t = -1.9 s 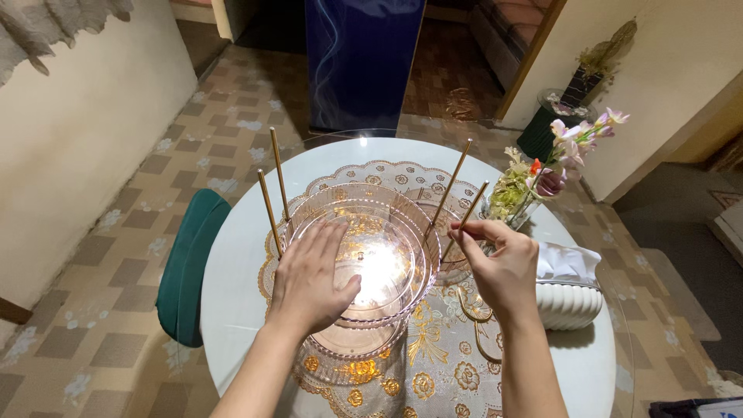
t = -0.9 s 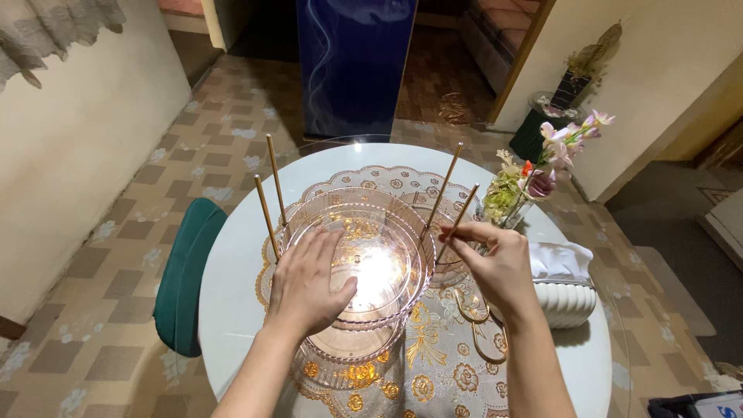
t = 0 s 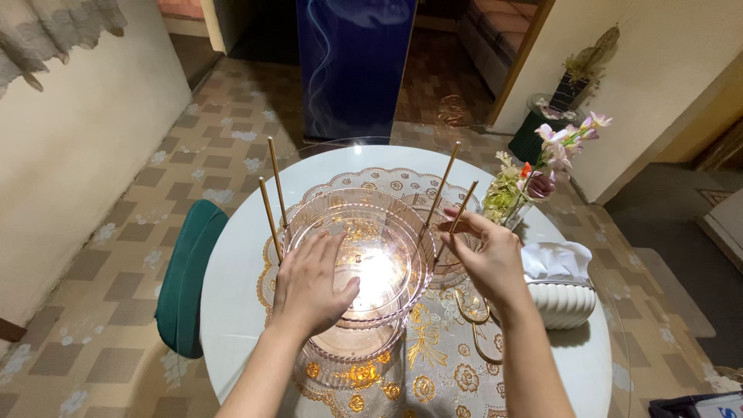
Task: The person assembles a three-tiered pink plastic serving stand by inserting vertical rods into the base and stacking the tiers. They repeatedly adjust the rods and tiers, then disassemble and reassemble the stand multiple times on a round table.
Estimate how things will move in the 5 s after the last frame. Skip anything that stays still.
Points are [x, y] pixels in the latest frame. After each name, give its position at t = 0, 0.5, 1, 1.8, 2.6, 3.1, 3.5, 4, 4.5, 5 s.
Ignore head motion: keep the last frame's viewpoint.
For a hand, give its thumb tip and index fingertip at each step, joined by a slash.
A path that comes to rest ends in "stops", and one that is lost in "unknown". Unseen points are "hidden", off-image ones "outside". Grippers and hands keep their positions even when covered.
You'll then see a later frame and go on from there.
right hand: [443, 236]/[445, 219] [447, 237]/[440, 226] [444, 240]/[444, 223] [450, 234]/[449, 230] [447, 234]/[447, 231] [445, 231]/[451, 237] [448, 230]/[446, 231] stops

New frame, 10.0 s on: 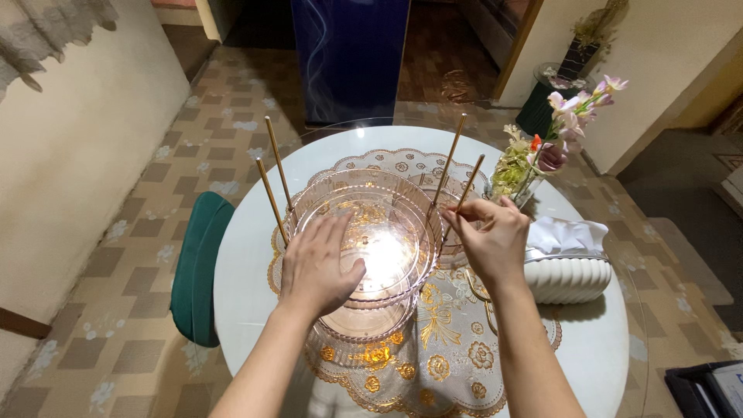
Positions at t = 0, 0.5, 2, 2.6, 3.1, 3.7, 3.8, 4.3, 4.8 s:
pink tiered serving stand with gold rods: [365, 252] [362, 254] [363, 250] [364, 248] [365, 247] [364, 250] [367, 253] [360, 266] [375, 280]
gold metal rod: [463, 197] [463, 199] [464, 195] [463, 193] [470, 191] [434, 234] [433, 232] [427, 196] [428, 188]
left hand: [359, 262]/[342, 211] [364, 266]/[344, 208] [360, 261]/[342, 210] [361, 259]/[341, 208] [358, 252]/[345, 214] [370, 309]/[369, 282] [358, 295]/[361, 281] [328, 270]/[336, 249] [346, 283]/[340, 251]
right hand: [443, 209]/[451, 216] [459, 222]/[454, 213] [446, 213]/[459, 218] [444, 207]/[456, 210] [453, 216]/[461, 208] [459, 270]/[472, 241] [445, 276]/[466, 225] [411, 282]/[431, 249] [425, 281]/[464, 224]

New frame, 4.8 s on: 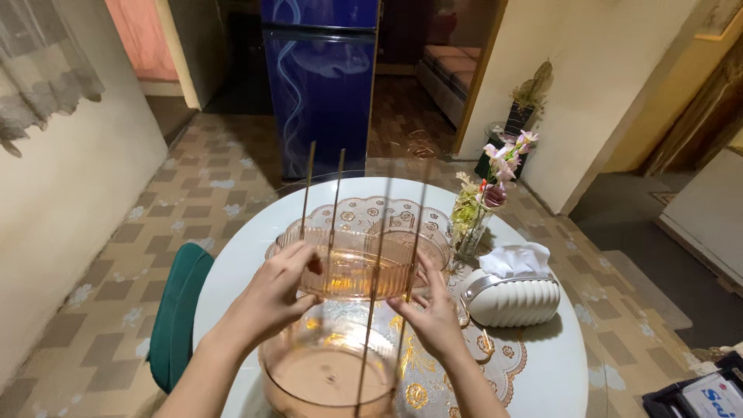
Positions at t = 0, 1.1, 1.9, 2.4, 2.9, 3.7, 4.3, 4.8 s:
pink tiered serving stand with gold rods: [344, 300] [342, 316] [351, 314] [367, 335] [363, 344] [347, 329] stops
gold metal rod: [383, 221] [406, 221] [327, 213] [286, 279] [271, 310] [264, 302] stops
left hand: [319, 302]/[312, 275] [314, 310]/[291, 263] [325, 321]/[295, 313] [360, 366]/[340, 378] [363, 383]/[356, 389] [314, 349]/[314, 344] [315, 349]/[307, 342] [315, 354]/[311, 347]
right hand: [387, 299]/[417, 250] [382, 320]/[406, 297] [394, 302]/[400, 318] [392, 299]/[404, 303] [382, 302]/[399, 304] [357, 328]/[360, 306] [360, 343]/[375, 345] [359, 343]/[369, 344]

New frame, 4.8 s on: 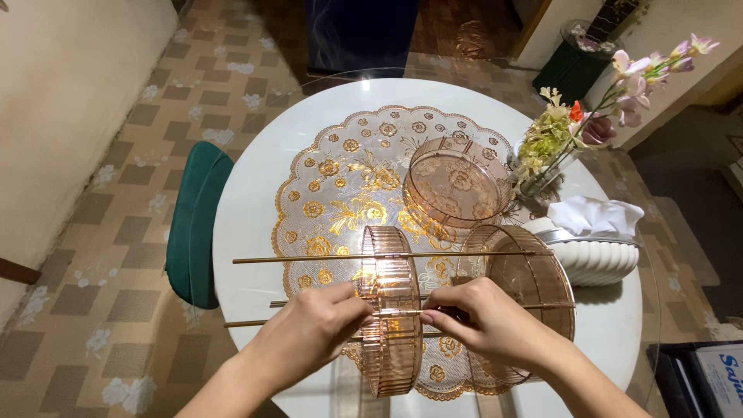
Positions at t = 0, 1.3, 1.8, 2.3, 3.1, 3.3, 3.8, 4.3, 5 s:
pink tiered serving stand with gold rods: [412, 307] [411, 307] [410, 303] [409, 295] [409, 296] [412, 298] [416, 304] [417, 303] [408, 285]
gold metal rod: [300, 259] [299, 261] [299, 255] [267, 257] [268, 257] [297, 256] [301, 256] [326, 251] hidden
left hand: [367, 324]/[361, 315] [369, 329]/[370, 311] [366, 325]/[367, 308] [353, 268]/[357, 253] [365, 271]/[367, 247] [355, 311]/[343, 291] [341, 295]/[335, 268] [317, 260]/[311, 253] [397, 254]/[360, 185]
right hand: [424, 319]/[433, 317] [425, 320]/[436, 321] [426, 315]/[441, 301] [396, 306]/[394, 237] [399, 307]/[396, 238] [439, 309]/[436, 231] [473, 272]/[475, 229] [499, 227]/[528, 229] [508, 292]/[557, 242]

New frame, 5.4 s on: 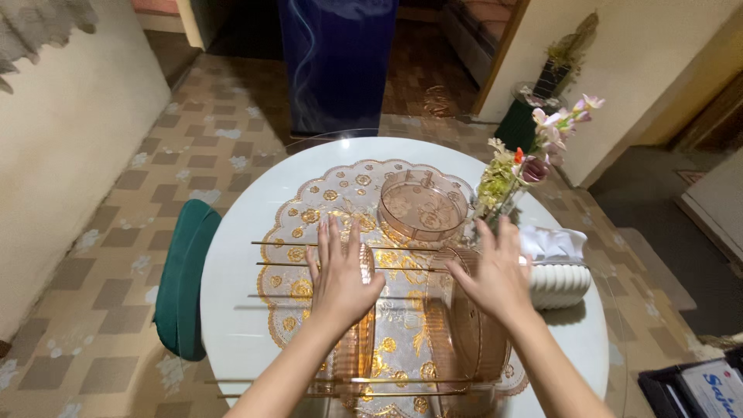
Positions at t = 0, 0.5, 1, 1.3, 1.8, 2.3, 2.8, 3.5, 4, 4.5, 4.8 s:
pink tiered serving stand with gold rods: [383, 319] [382, 318] [383, 312] [382, 315] [382, 324] [376, 314] [375, 308] [390, 287] [372, 259] stops
left hand: [383, 275]/[352, 217] [383, 299]/[357, 233] [395, 285]/[376, 221] [382, 298]/[366, 235] [365, 315]/[327, 261] [347, 327]/[322, 259] [318, 309]/[307, 297] [315, 260]/[297, 226] [339, 250]/[283, 204] [327, 245]/[271, 214] [304, 251]/[263, 223]
right hand: [450, 266]/[482, 222] [470, 277]/[466, 247] [485, 317]/[491, 272] [464, 298]/[485, 259] [370, 294]/[364, 258] [369, 312]/[367, 274] [353, 315]/[367, 263] [419, 211]/[424, 208] [453, 235]/[451, 218] [455, 246]/[445, 234] [493, 251]/[463, 257]

